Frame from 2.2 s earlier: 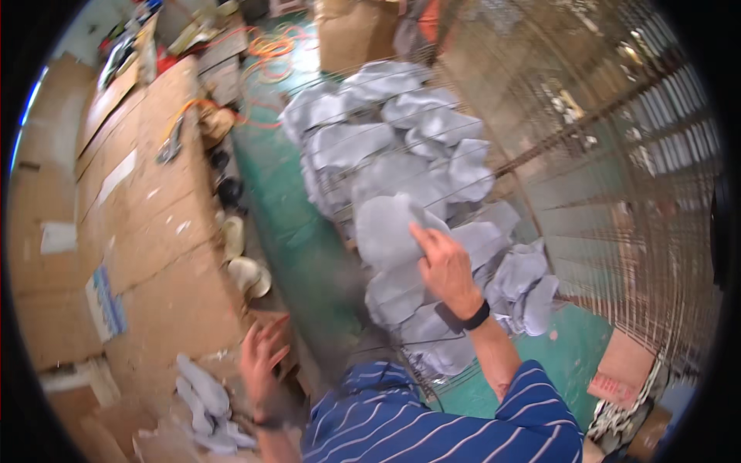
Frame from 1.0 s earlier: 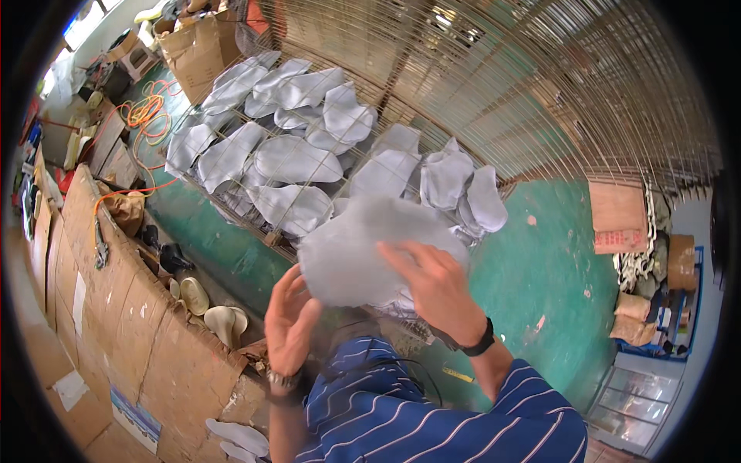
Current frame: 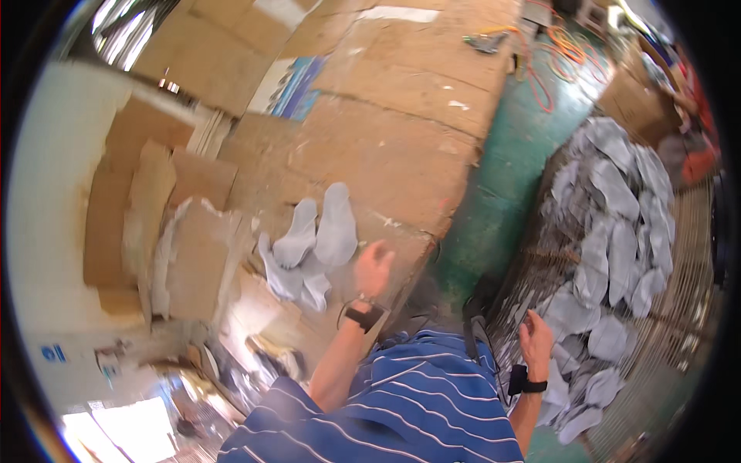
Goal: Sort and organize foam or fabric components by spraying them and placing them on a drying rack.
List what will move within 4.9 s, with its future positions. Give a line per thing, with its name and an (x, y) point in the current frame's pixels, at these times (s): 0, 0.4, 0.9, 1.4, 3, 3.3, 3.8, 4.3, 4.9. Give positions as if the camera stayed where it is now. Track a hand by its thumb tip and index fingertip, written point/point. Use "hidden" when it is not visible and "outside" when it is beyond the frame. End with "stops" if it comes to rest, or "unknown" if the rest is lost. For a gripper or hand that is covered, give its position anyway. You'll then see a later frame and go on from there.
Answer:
gray fabric insole piece: (336, 228) (336, 228) (332, 222) (321, 189) (632, 342) (632, 349) stops
gray fabric insole piece: (296, 234) (296, 234) (296, 234) (287, 208) (578, 216) (625, 263) (624, 327) outside (596, 423)
gray fabric insole piece: (278, 272) (278, 272) (289, 271) (242, 248) (547, 158) (621, 211) (641, 242) (663, 312) (643, 194)
gray fabric insole piece: (314, 285) (314, 285) (319, 278) (257, 265) (592, 261) (653, 293) (612, 277) (598, 334) (627, 223)
left hand: (391, 254)/(384, 242) (287, 296)/(284, 308) (307, 285)/(304, 302) (244, 267)/(242, 267) (572, 183)/(552, 129) (640, 242)/(637, 192) (644, 232)/(661, 225) (678, 294)/(691, 284) (654, 185)/(660, 163)
right hand: (528, 327)/(535, 311) (380, 269)/(382, 269) (341, 244)/(347, 247) (338, 174)/(337, 171) (607, 347)/(596, 352) (618, 314)/(599, 321) (633, 354)/(625, 342) outside (571, 434)/(567, 425)

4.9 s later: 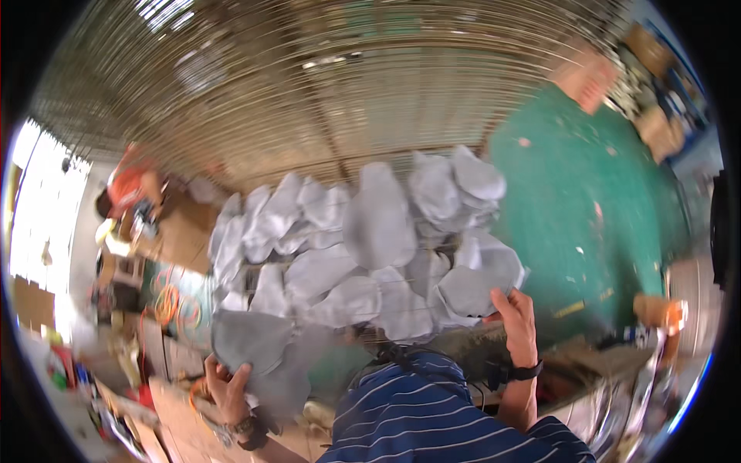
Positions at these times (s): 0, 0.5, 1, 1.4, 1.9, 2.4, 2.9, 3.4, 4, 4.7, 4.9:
gray fabric insole piece: (469, 292) (322, 237) (317, 202) (312, 204) (312, 204) (312, 204) (312, 204) (312, 204) (320, 209) stops
gray fabric insole piece: (249, 341) (247, 370) (222, 293) (226, 265) (228, 280) (215, 276) (233, 214) (278, 195) (273, 203) (267, 214) (274, 211)
gray fabric insole piece: (289, 380) (293, 406) (279, 338) (292, 302) (339, 294) (419, 276) (417, 297) (407, 281) stops
left hand: (239, 370)/(214, 355) (252, 400)/(234, 393) (231, 332)/(226, 329) (242, 297)/(238, 302) (224, 294)/(215, 299) (202, 302)/(195, 301) (228, 222)/(215, 224) (286, 226)/(270, 235) (284, 238)/(269, 249) (281, 239)/(274, 253) (269, 255)/(260, 257)
right hand: (492, 291)/(484, 296) (332, 219)/(342, 232) (331, 216)/(345, 225) (319, 273)/(329, 298) (350, 295)/(360, 303) (425, 291)/(428, 295) (427, 326)/(434, 332) (397, 330)/(404, 328) (342, 222)/(340, 230) (294, 232)/(290, 225) (301, 230)/(298, 222)

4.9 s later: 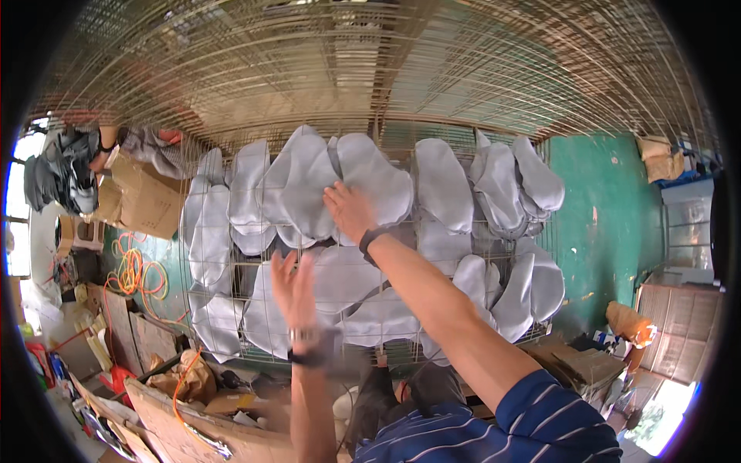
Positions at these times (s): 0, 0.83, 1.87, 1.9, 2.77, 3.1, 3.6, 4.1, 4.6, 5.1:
gray fabric insole piece: hidden hidden (598, 432) (598, 432) (583, 428) (588, 433) (639, 384) (637, 362) (553, 378) (519, 423)
left hand: (301, 259)/(278, 252) (341, 350)/(332, 334) (604, 330)/(604, 320) (605, 332)/(605, 322) (543, 337)/(534, 336) (521, 332)/(507, 335) (607, 366)/(607, 356) (603, 361)/(588, 344) (551, 350)/(536, 322) (441, 406)/(415, 384)
right hand: (333, 208)/(328, 195) (432, 384)/(430, 364) (554, 399)/(552, 398) (556, 400)/(554, 399) (588, 407)/(581, 414) (592, 435)/(586, 438) (625, 388)/(623, 392) (594, 375)/(595, 371) (557, 384)/(560, 368) (535, 364)/(537, 348)

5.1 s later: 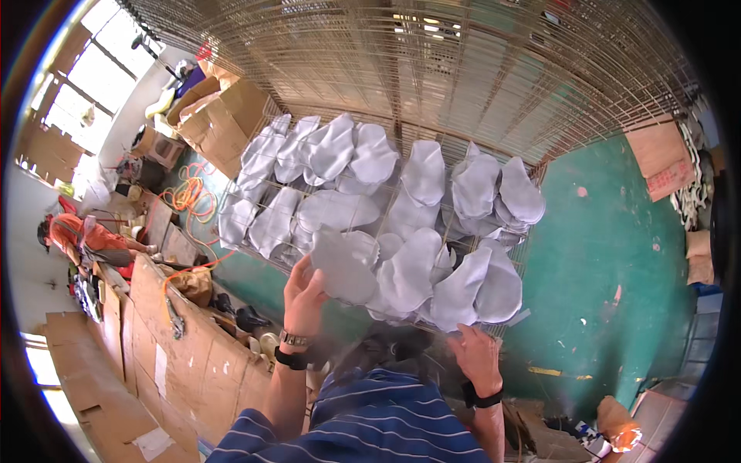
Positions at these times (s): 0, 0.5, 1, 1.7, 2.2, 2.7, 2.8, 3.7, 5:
gray fabric insole piece: (343, 266) (281, 143) (308, 134) (306, 136) stops
left hand: (322, 272)/(318, 254) (264, 149)/(273, 142) (294, 144)/(296, 154) (300, 149)/(303, 162) (294, 148)/(297, 162) (283, 167)/(298, 171) (285, 169)/(300, 172) (280, 170)/(288, 172) (282, 171)/(278, 173)
right hand: (451, 342)/(460, 328) (440, 376)/(452, 369) (406, 394)/(417, 391) (401, 383)/(412, 380) (400, 381)/(410, 379) (405, 383)/(412, 379) (404, 382)/(412, 380) (400, 384)/(407, 381) (398, 379)/(402, 378)

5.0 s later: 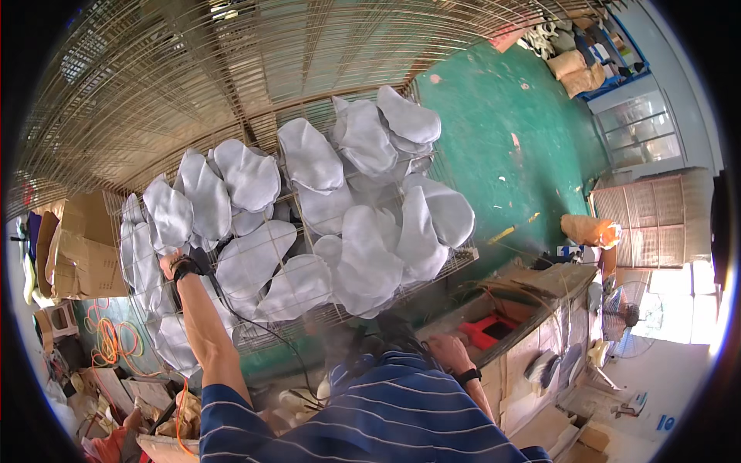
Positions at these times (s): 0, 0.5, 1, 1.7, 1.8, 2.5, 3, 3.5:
left hand: (173, 252)/(171, 256) (206, 259)/(199, 262) (380, 271)/(374, 264) (534, 255)/(533, 250) (535, 250)/(534, 244) (563, 181)/(563, 175) (518, 180)/(511, 179) (548, 167)/(543, 168)
right hand: (433, 344)/(432, 339) (434, 340)/(438, 335) (461, 330)/(461, 328) (506, 335)/(502, 335) (513, 330)/(508, 330) (564, 259)/(560, 262) (589, 244)/(583, 245) (607, 226)/(606, 226)

